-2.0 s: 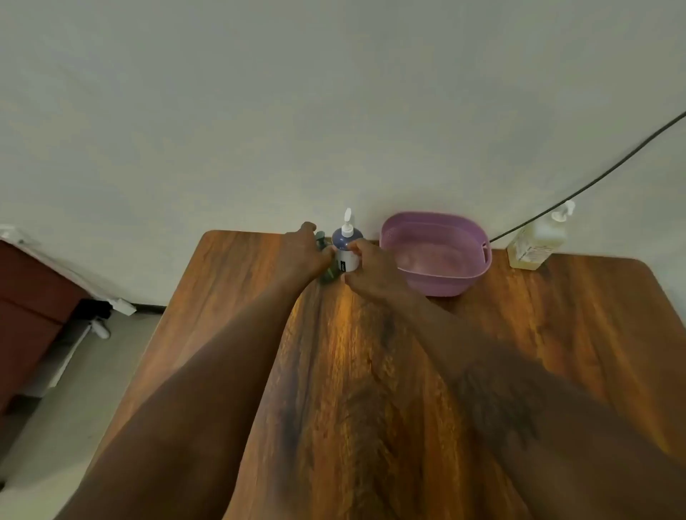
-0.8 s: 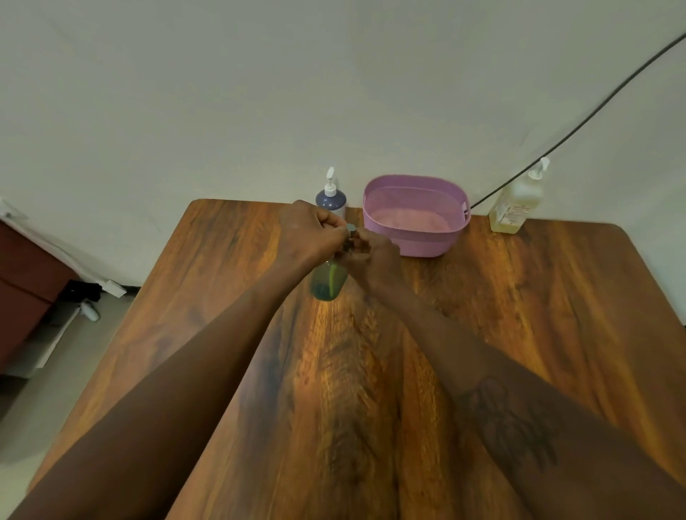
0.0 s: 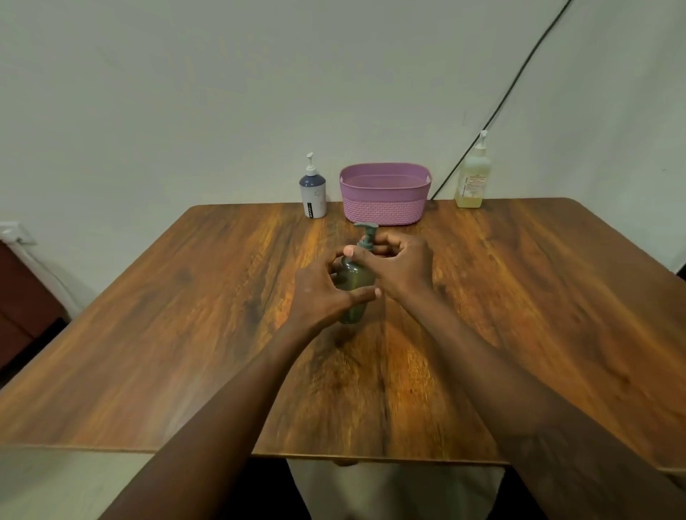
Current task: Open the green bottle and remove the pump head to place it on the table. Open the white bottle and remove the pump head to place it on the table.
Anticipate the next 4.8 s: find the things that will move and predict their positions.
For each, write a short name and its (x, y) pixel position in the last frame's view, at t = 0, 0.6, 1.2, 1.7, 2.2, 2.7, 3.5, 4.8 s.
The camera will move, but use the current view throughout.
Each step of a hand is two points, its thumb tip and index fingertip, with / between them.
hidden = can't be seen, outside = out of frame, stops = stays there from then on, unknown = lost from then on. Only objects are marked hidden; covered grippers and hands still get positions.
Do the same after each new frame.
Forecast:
green translucent bottle: (354, 287) (362, 294) (358, 273) (340, 289) (331, 284) (332, 283) (325, 278) (325, 278)
green pump head with yellow tube: (366, 240) (378, 249) (379, 222) (375, 213) (394, 223) (385, 273) (381, 297) hidden
left hand: (380, 291)/(352, 249) (393, 292)/(358, 245) (386, 272)/(359, 238) (352, 289)/(337, 259) (345, 285)/(321, 257) (348, 289)/(321, 258) (365, 270)/(330, 228) (482, 193)/(462, 171)
right hand: (351, 249)/(365, 239) (355, 255)/(375, 245) (358, 235)/(378, 229) (380, 236)/(378, 207) (390, 240)/(400, 217) (380, 283)/(386, 270) (377, 279)/(392, 272) (472, 177)/(499, 174)

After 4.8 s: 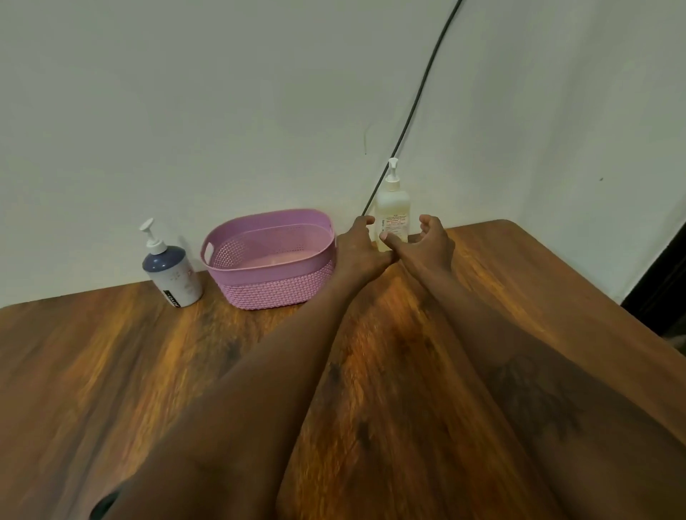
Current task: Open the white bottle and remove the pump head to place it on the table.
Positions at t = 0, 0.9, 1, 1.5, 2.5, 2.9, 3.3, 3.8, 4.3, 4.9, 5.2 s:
white rectangular bottle: (392, 219) (388, 221) (387, 222) (390, 240) (358, 508) outside (318, 514) (327, 500) (338, 494) (339, 480) (336, 467)
white pump head with tube: (392, 178) (391, 179) (391, 180) (395, 196) outside outside outside outside outside outside outside
left hand: (403, 252)/(372, 219) (400, 261)/(367, 226) (397, 262)/(367, 227) (397, 267)/(367, 232) outside/(332, 419) outside/(294, 435) outside/(290, 426) outside/(297, 413) outside/(304, 411) (360, 510)/(311, 406) (348, 493)/(300, 401)
right hand: (386, 229)/(422, 217) (375, 221)/(412, 202) (371, 225)/(411, 198) (378, 244)/(404, 226) (310, 477)/(347, 440) (276, 503)/(300, 411) (289, 477)/(297, 400) (298, 464)/(301, 406) (298, 457)/(314, 393) (307, 441)/(328, 379) (322, 412)/(310, 340)

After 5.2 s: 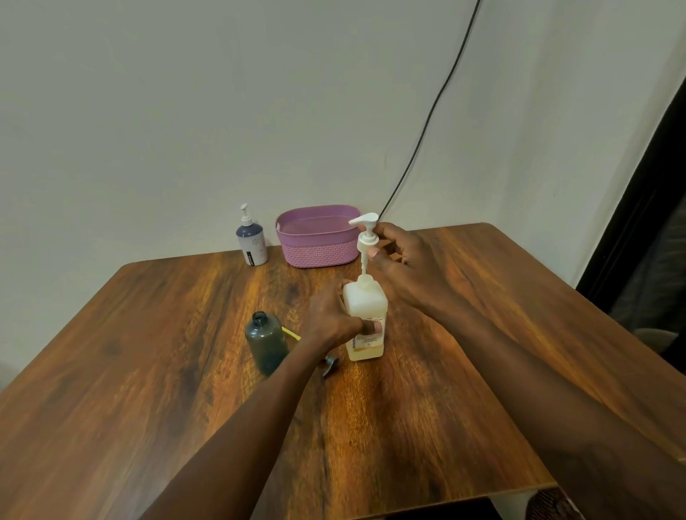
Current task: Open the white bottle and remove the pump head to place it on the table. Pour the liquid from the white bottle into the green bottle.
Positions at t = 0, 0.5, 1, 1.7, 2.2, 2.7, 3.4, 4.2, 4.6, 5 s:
green translucent bottle: (267, 343) (267, 343) (267, 343) (267, 343) (267, 343) (273, 339) (291, 323) (312, 309) stops
white rectangular bottle: (366, 318) (363, 317) (362, 317) (362, 317) (361, 318) (352, 320) (347, 282) (365, 264) stops
white pump head with tube: (368, 237) (410, 187) (407, 281) (409, 348) (381, 356) stops
left hand: (372, 324)/(348, 286) (369, 321)/(345, 285) (368, 325)/(344, 285) (361, 331)/(332, 278) (317, 314)/(290, 258) (291, 343)/(258, 300) (311, 327)/(279, 291) (334, 314)/(300, 274) stops
right hand: (370, 246)/(365, 222) (413, 199)/(410, 179) (405, 288)/(409, 266) (420, 347)/(403, 343) (359, 332)/(368, 278) (336, 327)/(356, 287) (326, 302)/(339, 253) (353, 289)/(350, 237) (356, 290)/(350, 238) (360, 288)/(352, 236)

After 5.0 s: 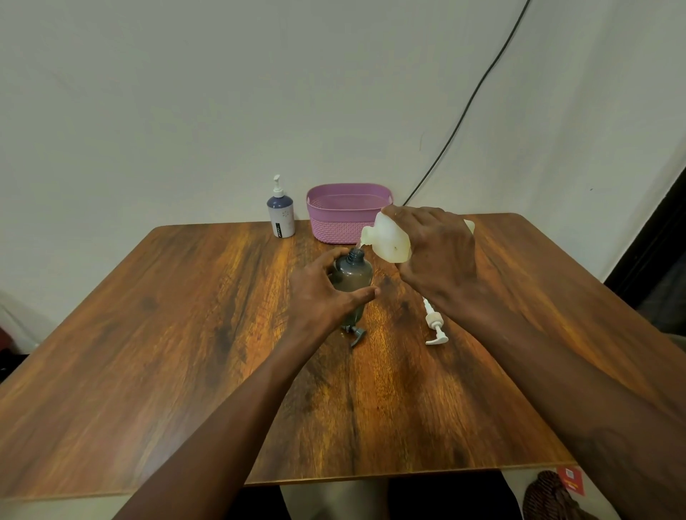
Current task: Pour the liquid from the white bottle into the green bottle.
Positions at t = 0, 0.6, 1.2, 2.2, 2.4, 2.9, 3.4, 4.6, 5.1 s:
left hand: (378, 287)/(343, 246) (379, 288)/(344, 248) (379, 289)/(344, 249) (378, 295)/(349, 255) (379, 295)/(348, 254) (378, 296)/(349, 255) stops

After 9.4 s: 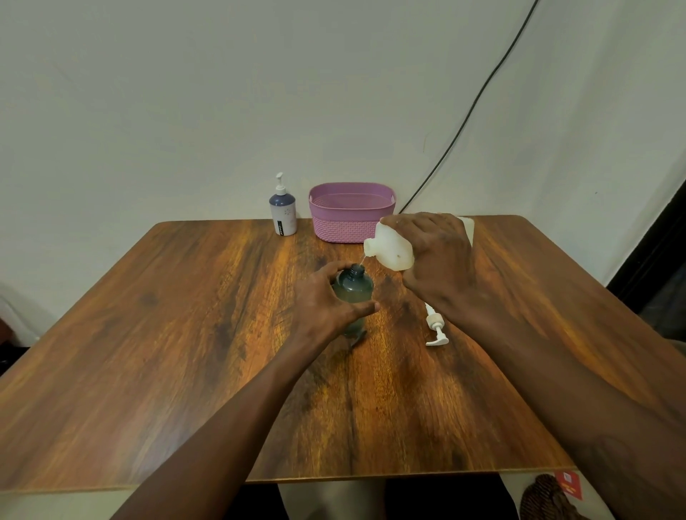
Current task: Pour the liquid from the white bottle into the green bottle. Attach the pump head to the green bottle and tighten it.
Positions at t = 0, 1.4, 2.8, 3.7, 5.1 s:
green translucent bottle: (353, 295) (313, 307) (299, 312) (318, 305) (324, 299)
green pump head with yellow tube: (358, 339) (358, 339) (358, 259) (318, 269) (323, 261)
white rectangular bottle: (411, 243) (372, 295) stops
left hand: (381, 304)/(353, 264) (336, 312)/(309, 277) (320, 318)/(295, 283) (345, 310)/(315, 262) (353, 303)/(305, 243)
right hand: (401, 270)/(393, 220) (346, 281)/(345, 261) (354, 263)/(358, 252) (325, 279)/(308, 245) (324, 271)/(330, 226)

